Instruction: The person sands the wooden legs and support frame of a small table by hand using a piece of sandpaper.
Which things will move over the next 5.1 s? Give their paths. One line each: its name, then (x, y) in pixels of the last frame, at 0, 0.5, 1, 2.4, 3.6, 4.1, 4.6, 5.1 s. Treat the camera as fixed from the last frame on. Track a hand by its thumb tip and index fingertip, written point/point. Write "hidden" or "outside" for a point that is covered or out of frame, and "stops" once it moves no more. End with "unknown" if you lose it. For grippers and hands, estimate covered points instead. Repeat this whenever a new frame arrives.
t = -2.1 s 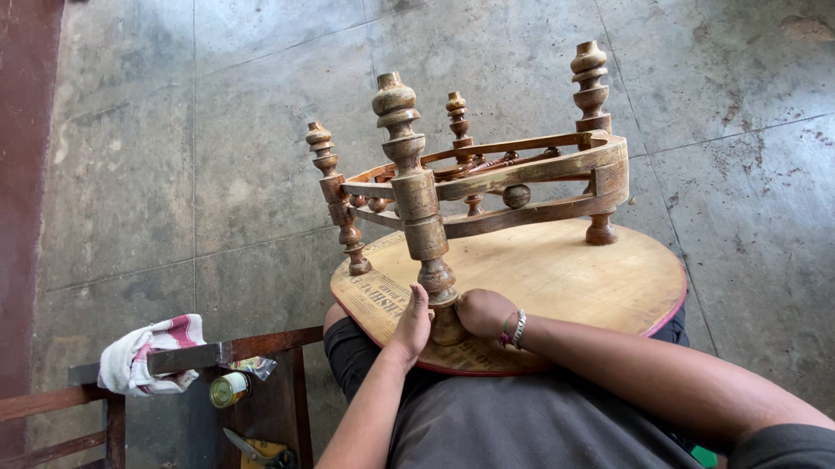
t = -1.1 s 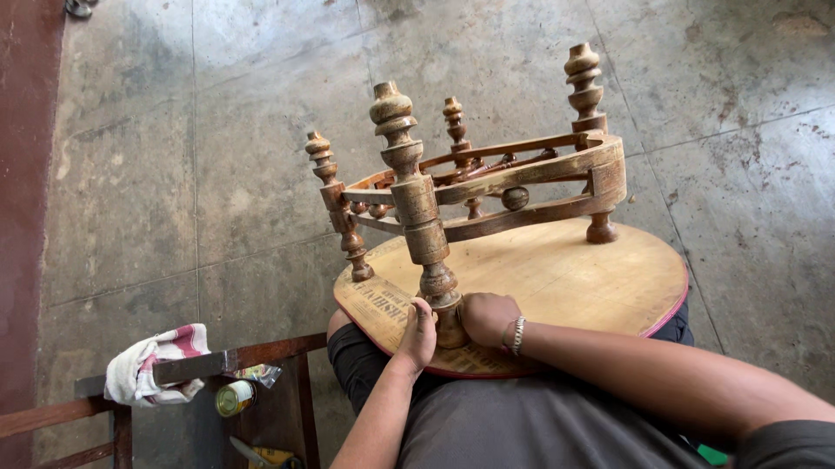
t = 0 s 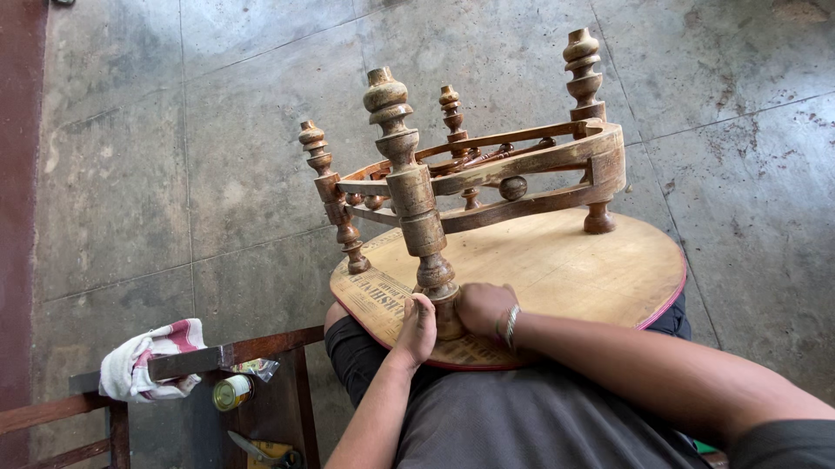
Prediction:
small wooden table with turned legs: (485, 221) (485, 223) (496, 223) (473, 230) (448, 237) (446, 235) (458, 232) (474, 231)
folded piece of sandpaper: hidden (460, 312) hidden (467, 311) hidden hidden (474, 283) (479, 320)
left hand: (420, 300)/(434, 297) (401, 292)/(435, 277) (404, 296)/(429, 281) (372, 294)/(432, 275) (365, 301)/(367, 309) (367, 296)/(373, 293) (380, 286)/(418, 282) (461, 311)/(455, 282)
right hand: (464, 311)/(469, 315) (461, 312)/(470, 317) (477, 315)/(483, 317) (461, 302)/(484, 307) (412, 319)/(420, 318) (400, 308)/(409, 309) (467, 273)/(477, 284) (476, 310)/(488, 313)

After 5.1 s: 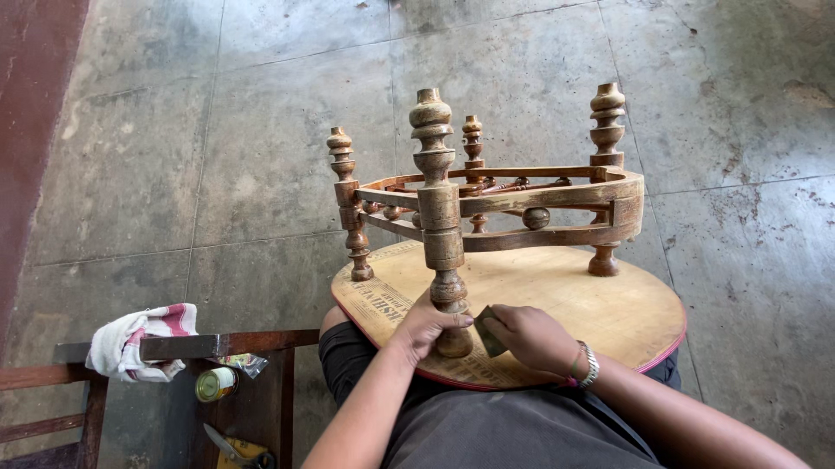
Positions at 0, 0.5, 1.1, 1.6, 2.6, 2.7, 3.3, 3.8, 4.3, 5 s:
small wooden table with turned legs: (496, 245) (502, 246) (492, 242) (484, 239) (491, 249) (494, 250) (492, 260) (468, 266) (477, 268) (487, 278)
folded piece of sandpaper: (489, 332) (614, 305) (545, 228) (493, 233) (605, 166) (608, 165) (590, 184) (571, 211) (576, 228) (547, 263)
left hand: (473, 321)/(468, 293) (469, 340)/(441, 306) (474, 278)/(442, 264) (469, 277)/(443, 267) (463, 280)/(442, 267) (459, 278)/(440, 266) (436, 284)/(422, 269) (430, 304)/(417, 288) (425, 305)/(412, 287) (411, 322)/(406, 319)
right hand: (488, 322)/(498, 327) (618, 299)/(629, 310) (544, 235)/(550, 241) (497, 238)/(495, 236) (603, 165)/(609, 164) (602, 167)/(605, 161) (573, 189)/(581, 190) (557, 210)/(561, 199) (559, 229)/(565, 217) (531, 264)/(542, 249)

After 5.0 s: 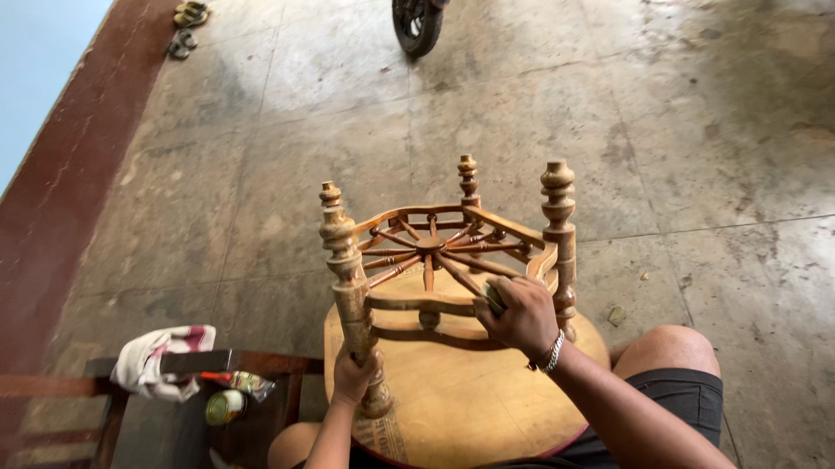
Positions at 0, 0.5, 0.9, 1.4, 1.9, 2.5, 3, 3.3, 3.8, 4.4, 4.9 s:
small wooden table with turned legs: (446, 310) (437, 299) (440, 295) (433, 287) (427, 283) (438, 284) (432, 274) (431, 273) (433, 262) (423, 260) (430, 277)
folded piece of sandpaper: (493, 298) (483, 324) (485, 332) (476, 330) (492, 332) (559, 290) (558, 276) (559, 277) (567, 268) (486, 307) (567, 287)
left hand: (377, 350)/(375, 347) (386, 352)/(381, 353) (384, 356)/(383, 359) (338, 341)/(376, 335) (355, 315)/(380, 321) (361, 317)/(381, 318) (353, 298)/(371, 295) (371, 303)/(383, 312) (357, 297)/(370, 315) (341, 291)/(366, 300) (352, 313)/(336, 285)
right hand: (478, 299)/(489, 285) (468, 320)/(478, 315) (469, 327)/(481, 316) (461, 326)/(468, 314) (481, 322)/(488, 317) (540, 278)/(530, 284) (548, 267)/(533, 269) (550, 271)/(534, 278) (562, 260)/(556, 267) (480, 309)/(483, 301) (555, 272)/(537, 285)

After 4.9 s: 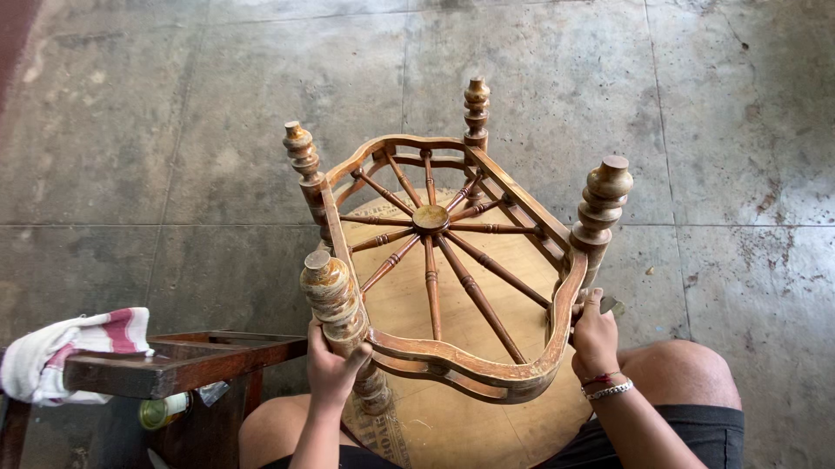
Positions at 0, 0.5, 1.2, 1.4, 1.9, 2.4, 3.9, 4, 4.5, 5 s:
small wooden table with turned legs: (446, 280) (457, 265) (456, 213) stops
folded piece of sandpaper: (609, 307) (597, 299) (557, 285) (554, 291) (563, 293) (573, 296) (456, 299) (454, 306) (465, 302) (433, 295)
left hand: (365, 354)/(337, 301) (374, 297)/(365, 288) (408, 298)/(384, 286) (411, 303)/(389, 291) (412, 313)/(386, 294) (365, 284)/(360, 279) (436, 294)/(415, 287) (436, 291)/(416, 284) (436, 293)/(415, 286) (428, 289)/(417, 285)
right hand: (597, 288)/(572, 299) (570, 287)/(568, 288) (542, 274)/(543, 282) (543, 279)/(536, 290) (552, 286)/(529, 296) (564, 281)/(568, 302) (448, 298)/(459, 307) (447, 305)/(457, 315) (459, 299)/(470, 310) (440, 296)/(437, 289)

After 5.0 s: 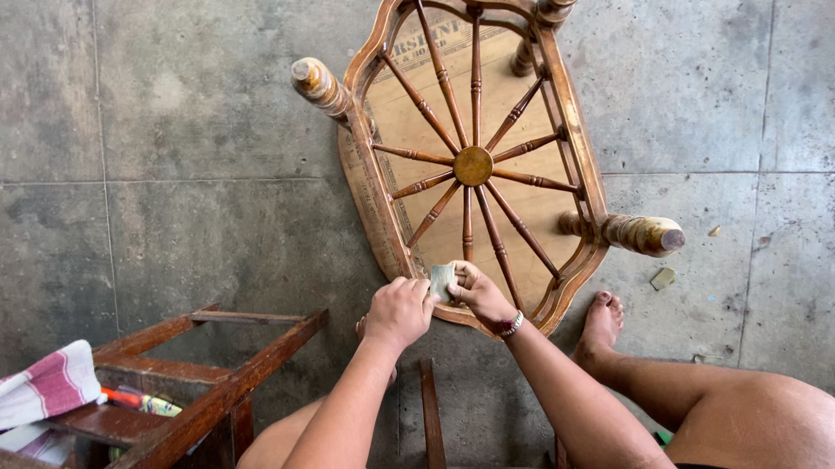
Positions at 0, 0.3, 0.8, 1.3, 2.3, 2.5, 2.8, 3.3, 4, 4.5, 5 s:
folded piece of sandpaper: (442, 281) (433, 281) (429, 287) (430, 294) (439, 283) (429, 282) (415, 286) (467, 279) (450, 277) (444, 280) (459, 273)
left hand: (436, 299)/(422, 288) (430, 294)/(419, 297) (432, 306)/(422, 295) (442, 315)/(422, 295) (423, 296)/(416, 298) (421, 299)/(416, 302) (421, 306)/(418, 303) (431, 310)/(419, 299) (431, 306)/(419, 301) stops
right hand: (452, 285)/(447, 271) (433, 286)/(439, 280) (431, 298)/(424, 283) (435, 296)/(421, 293) (437, 290)/(460, 288) (432, 294)/(431, 282) (425, 298)/(412, 286) (460, 282)/(463, 281) (456, 269)/(453, 273) (446, 268)/(449, 271) (457, 261)/(454, 274)

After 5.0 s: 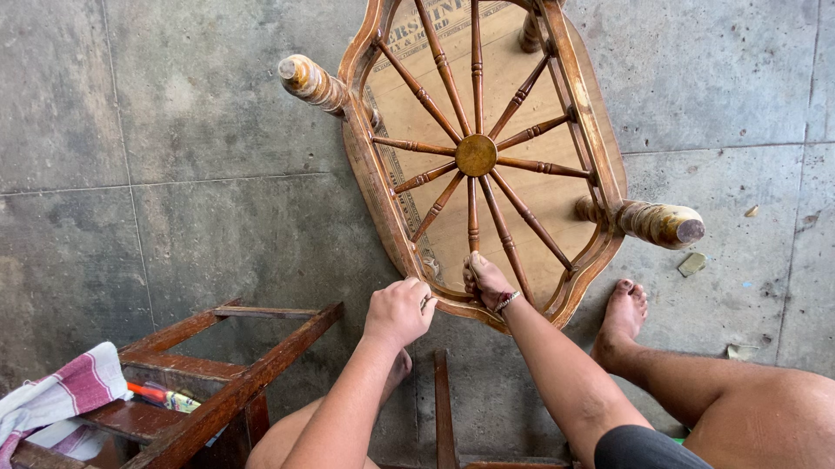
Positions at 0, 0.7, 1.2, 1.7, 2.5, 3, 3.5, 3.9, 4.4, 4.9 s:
folded piece of sandpaper: (472, 263) (471, 271) (471, 278) (469, 260) (471, 241) (472, 244) (469, 244) (471, 246) (465, 250) hidden
right hand: (469, 251)/(467, 264) (475, 257)/(465, 265) (468, 266)/(465, 275) (464, 250)/(465, 264) (469, 235)/(463, 247) (473, 245)/(464, 254) (463, 244)/(475, 236) (456, 250)/(465, 249) (479, 228)/(460, 243) (446, 228)/(464, 240)

